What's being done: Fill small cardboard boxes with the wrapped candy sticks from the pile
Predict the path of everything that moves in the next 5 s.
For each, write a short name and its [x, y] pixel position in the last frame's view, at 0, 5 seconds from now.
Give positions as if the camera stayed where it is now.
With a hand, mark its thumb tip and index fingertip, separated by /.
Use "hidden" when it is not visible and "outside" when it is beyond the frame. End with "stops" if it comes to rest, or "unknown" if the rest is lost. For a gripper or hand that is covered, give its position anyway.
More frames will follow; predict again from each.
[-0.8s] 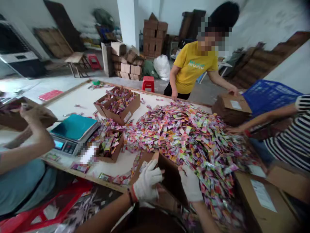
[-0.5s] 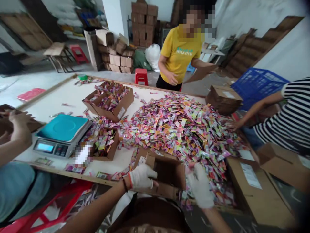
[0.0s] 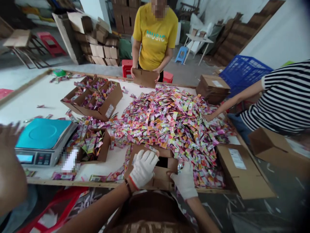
small brown cardboard box with white label: [154, 168] [156, 152]
left hand: [155, 168]/[159, 156] [148, 142]/[147, 136]

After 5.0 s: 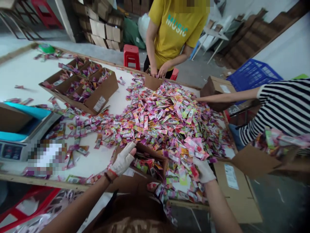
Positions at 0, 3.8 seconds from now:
small brown cardboard box with white label: [140, 168] [66, 153]
small brown cardboard box with white label: [235, 189] [131, 185]
left hand: [135, 150]/[137, 142] [110, 164]/[111, 158]

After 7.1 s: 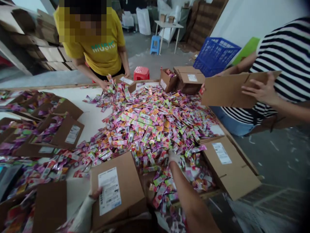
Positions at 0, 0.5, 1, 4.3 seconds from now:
small brown cardboard box with white label: [118, 191] [124, 187] [110, 192] [119, 197]
left hand: [107, 189]/[106, 186] [117, 186]/[120, 184] [96, 198]/[103, 197] [121, 200]/[125, 183]

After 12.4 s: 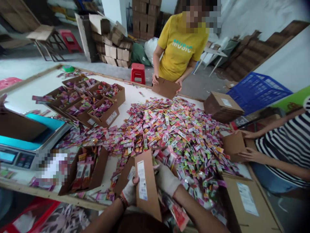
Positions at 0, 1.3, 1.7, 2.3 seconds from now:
left hand: [141, 179]/[149, 178] [136, 167]/[137, 158] [145, 193]/[147, 189] [136, 174]/[137, 169]

